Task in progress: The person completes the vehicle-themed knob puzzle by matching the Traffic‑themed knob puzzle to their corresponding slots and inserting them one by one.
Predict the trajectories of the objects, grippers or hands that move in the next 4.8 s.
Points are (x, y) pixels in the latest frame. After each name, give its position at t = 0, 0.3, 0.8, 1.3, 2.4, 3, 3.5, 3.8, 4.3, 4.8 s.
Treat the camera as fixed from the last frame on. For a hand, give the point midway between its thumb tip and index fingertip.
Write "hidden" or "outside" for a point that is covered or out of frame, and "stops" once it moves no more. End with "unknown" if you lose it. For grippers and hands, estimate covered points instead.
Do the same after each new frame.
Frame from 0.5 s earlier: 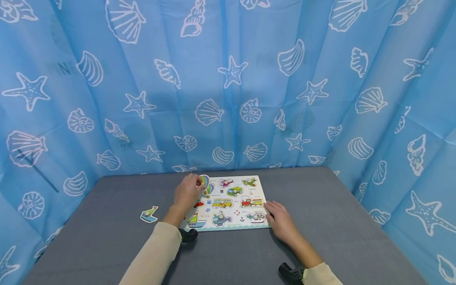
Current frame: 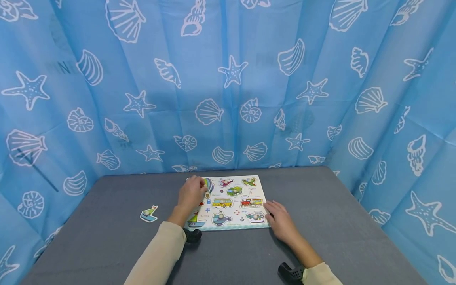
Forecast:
left hand: (210, 187) (211, 187) (212, 191) (213, 189) (191, 201) (167, 201) (156, 209) (153, 213) stops

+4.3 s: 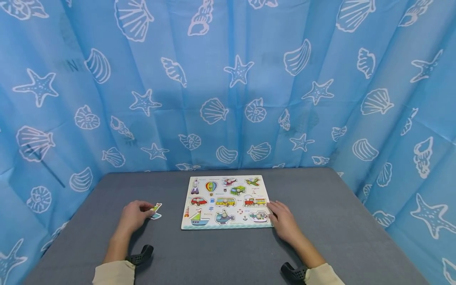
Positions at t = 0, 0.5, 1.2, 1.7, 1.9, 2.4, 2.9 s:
sailboat puzzle piece: (154, 212) (154, 212) (167, 212) (181, 213) (186, 213) (196, 216) (200, 218)
left hand: (157, 211) (157, 212) (168, 213) (183, 213) (189, 214) (199, 216) (202, 219)

